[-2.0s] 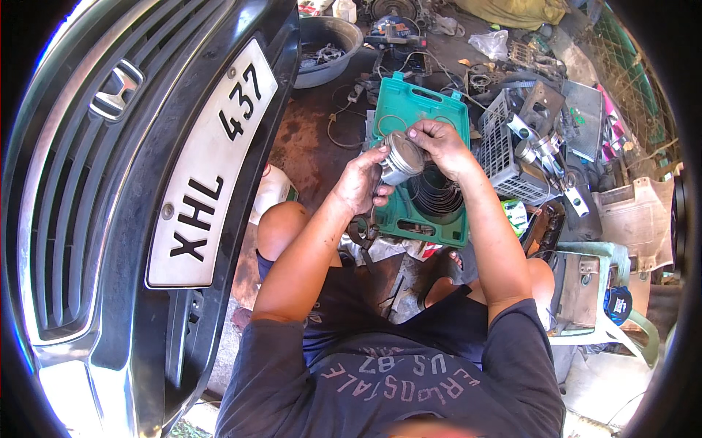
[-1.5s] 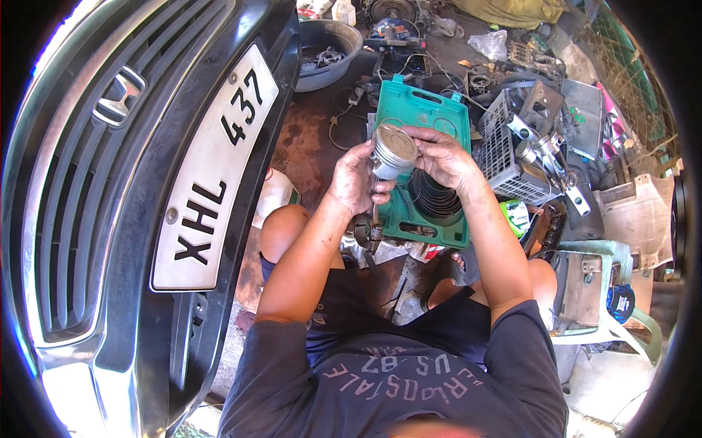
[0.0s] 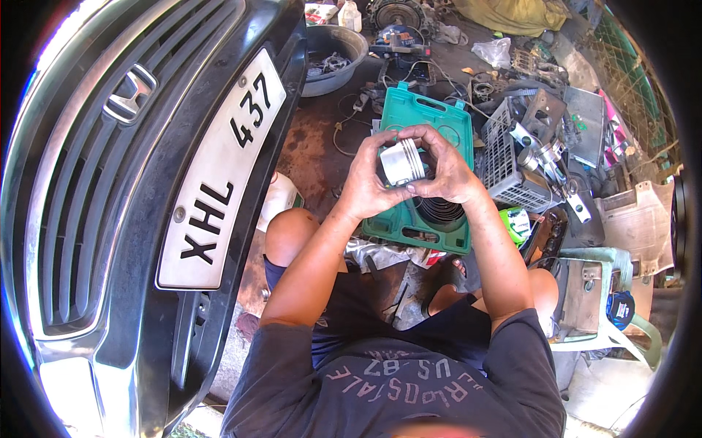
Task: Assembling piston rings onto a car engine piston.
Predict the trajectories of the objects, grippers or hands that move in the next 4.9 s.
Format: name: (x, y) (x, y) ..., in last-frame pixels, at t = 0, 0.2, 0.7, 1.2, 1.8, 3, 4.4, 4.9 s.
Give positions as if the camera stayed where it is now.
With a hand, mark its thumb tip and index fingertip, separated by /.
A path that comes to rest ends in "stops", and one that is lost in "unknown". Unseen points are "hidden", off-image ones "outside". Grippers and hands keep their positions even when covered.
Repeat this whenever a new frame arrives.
silver piston with connecting rod: (401, 163) (395, 162) (379, 155) (361, 142) (367, 151) (378, 152) (392, 168) (382, 160)
thin metal piston ring: hidden hidden hidden hidden (399, 141) (393, 145) (398, 164) (388, 153)
left hand: (416, 189)/(393, 136) (415, 190)/(391, 138) (405, 175)/(374, 127) (369, 147)/(353, 128) (352, 130)/(371, 147) (388, 154)/(371, 140) (383, 163)/(394, 156) (369, 148)/(387, 153)
right hand: (408, 191)/(403, 135) (407, 191)/(405, 129) (411, 175)/(404, 133) (412, 192)/(407, 188) (416, 155)/(416, 154) (404, 167)/(406, 162) (412, 153)/(404, 151) (400, 151)/(392, 143)

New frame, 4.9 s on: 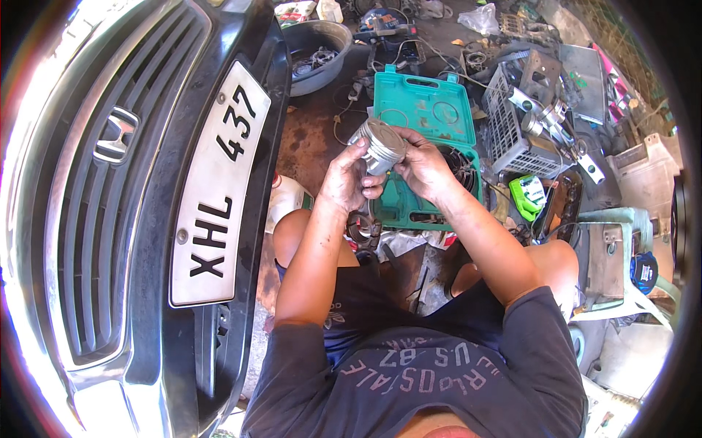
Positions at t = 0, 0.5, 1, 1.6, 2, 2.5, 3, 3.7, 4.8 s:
silver piston with connecting rod: (378, 148) (373, 145) (374, 145) (377, 147) (381, 143) (374, 135) (374, 136) (376, 137) (396, 147)
thin metal piston ring: (384, 139) (380, 138) (384, 140) (390, 145) (392, 138) (382, 126) (382, 127) (386, 129) (407, 140)
left hand: (361, 139)/(381, 140) (355, 135)/(379, 135) (368, 145)/(384, 141) (391, 162)/(375, 133) (404, 168)/(375, 130) (398, 150)/(359, 122) (399, 149)/(356, 123) (405, 154)/(366, 121) (419, 171)/(380, 123)
right hand: (396, 136)/(387, 129) (405, 154)/(384, 134) (394, 171)/(383, 136) (401, 164)/(389, 121) (397, 154)/(403, 133) (402, 153)/(403, 145) (403, 148)/(406, 140) (394, 147)/(399, 134) (413, 130)/(417, 125)

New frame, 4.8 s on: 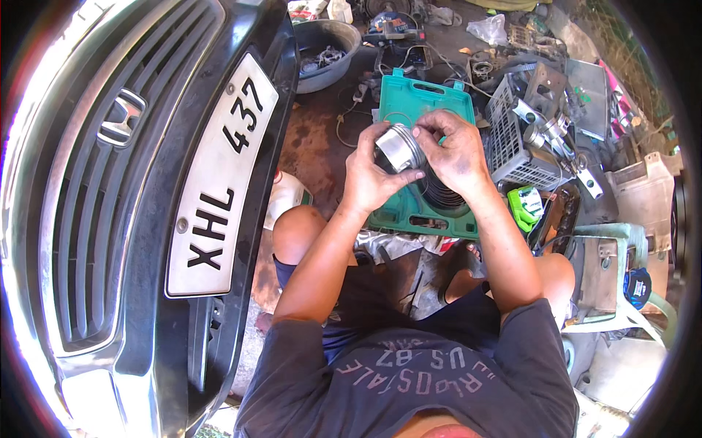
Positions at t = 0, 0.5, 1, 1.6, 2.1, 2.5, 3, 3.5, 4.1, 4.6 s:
silver piston with connecting rod: (399, 150) (401, 153) (405, 158) (404, 156) (406, 159) (409, 162) stops
left hand: (420, 174)/(384, 125) (420, 179)/(394, 130) (420, 182)/(397, 132) (415, 178)/(398, 132) (409, 177)/(404, 137) (414, 179)/(404, 137) (419, 178)/(404, 133) (412, 176)/(400, 134) (409, 174)/(401, 136) (408, 175)/(405, 137)
right hand: (417, 134)/(421, 129) (424, 140)/(429, 135) (427, 144)/(431, 139) (429, 149)/(430, 146) (427, 154)/(433, 149) (428, 161)/(434, 152) (434, 145)/(437, 141) (432, 152)/(432, 147) (433, 157)/(436, 152) (424, 161)/(435, 154)

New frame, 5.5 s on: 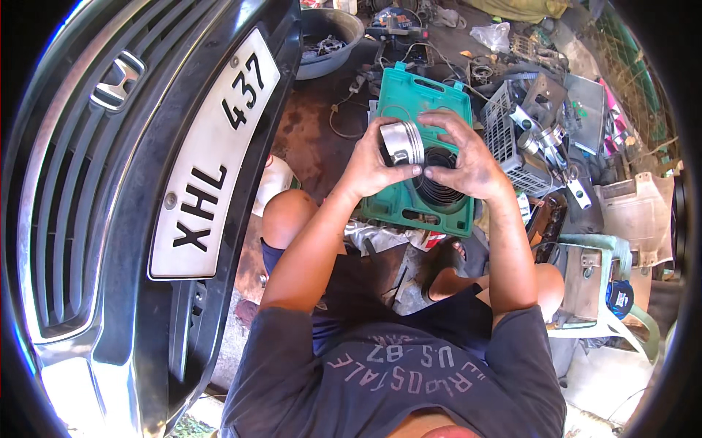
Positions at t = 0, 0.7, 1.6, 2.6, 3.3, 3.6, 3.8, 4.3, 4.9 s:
silver piston with connecting rod: (401, 145) (400, 154) (389, 149) (350, 132) (366, 142) (361, 138) (355, 135) (353, 150) (384, 145)
thin metal piston ring: hidden hidden hidden (400, 133) (387, 135) (380, 131) (379, 128) (374, 140) (398, 140)
left hand: (418, 172)/(396, 122) (407, 170)/(406, 134) (392, 147)/(399, 137) (321, 113)/(365, 121) (345, 117)/(376, 132) (342, 113)/(372, 126) (338, 113)/(368, 123) (344, 130)/(368, 129) (390, 143)/(385, 121)
right hand: (429, 168)/(424, 123) (411, 181)/(410, 135) (414, 172)/(412, 119) (410, 150)/(413, 150) (395, 131)/(402, 130) (385, 141)/(390, 133) (383, 146)/(387, 138) (379, 151)/(379, 137) (405, 142)/(405, 134)

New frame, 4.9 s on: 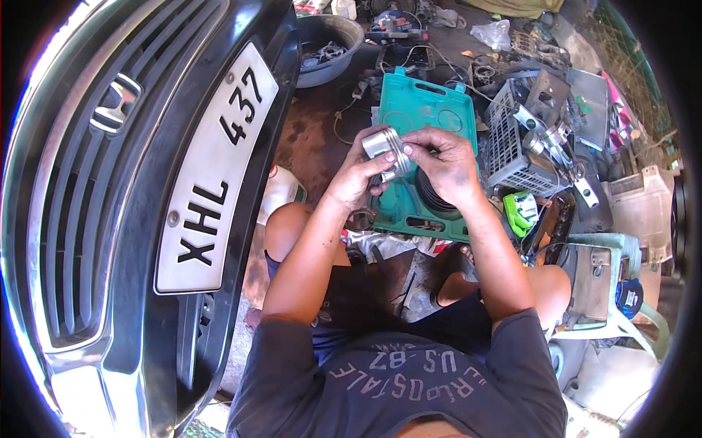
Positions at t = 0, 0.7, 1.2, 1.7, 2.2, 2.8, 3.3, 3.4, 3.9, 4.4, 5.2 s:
silver piston with connecting rod: (386, 154) (382, 154) (371, 151) (372, 151) (374, 151) (374, 153) (373, 150) (372, 150) (371, 150) (378, 151) (377, 146)
thin metal piston ring: (399, 149) (392, 145) (382, 144) (380, 144) (381, 142) (382, 145) (381, 141) (380, 141) (379, 142) (385, 143) (386, 137)
left hand: (391, 152)/(387, 129) (383, 147)/(383, 126) (359, 133)/(379, 123) (355, 128)/(380, 131) (355, 129)/(380, 133) (356, 131)/(382, 138) (352, 128)/(384, 134) (352, 128)/(383, 133) (349, 127)/(381, 139) (356, 127)/(385, 141) (390, 149)/(368, 123)
right hand: (406, 151)/(406, 143) (399, 163)/(397, 153) (402, 166)/(402, 154) (399, 165)/(401, 158) (402, 155)/(403, 150) (401, 162)/(401, 150) (401, 165)/(401, 153) (402, 164)/(403, 153) (403, 161)/(405, 149) (405, 163)/(406, 149) (410, 154)/(410, 145)

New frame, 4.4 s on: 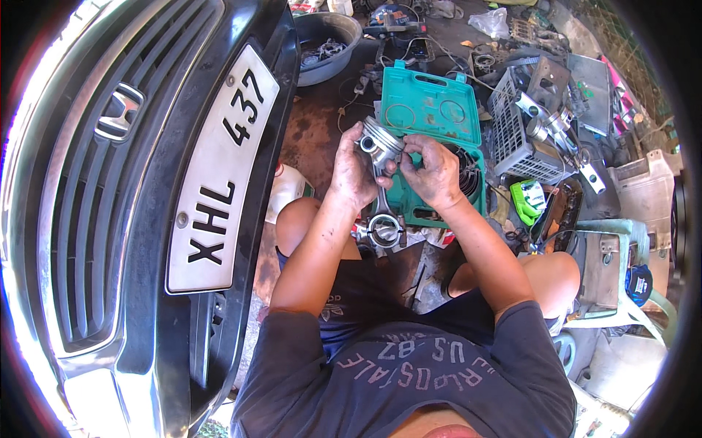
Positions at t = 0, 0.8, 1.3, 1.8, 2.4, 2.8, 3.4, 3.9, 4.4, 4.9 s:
silver piston with connecting rod: (380, 145) (378, 139) (388, 142) (401, 153) (397, 153) (395, 149) (394, 149) (404, 155) (405, 159) (409, 161)
thin metal piston ring: (386, 136) (386, 130) (397, 135) (408, 141) (404, 141) (404, 139) (403, 139) (413, 145) stops
left hand: (356, 122)/(386, 134) (391, 141)/(369, 117) (405, 154)/(374, 120) (415, 171)/(393, 121) (415, 171)/(393, 127) (412, 166)/(386, 125) (410, 164)/(381, 123) (419, 175)/(393, 130) (415, 180)/(393, 132) (416, 181)/(405, 133)
right hand: (407, 155)/(408, 141) (411, 145)/(411, 136) (418, 146)/(412, 132) (424, 152)/(416, 137) (424, 156)/(413, 140) (424, 151)/(420, 131) (419, 155)/(415, 135) (424, 147)/(424, 138) (426, 152)/(430, 147) (424, 155)/(429, 146)

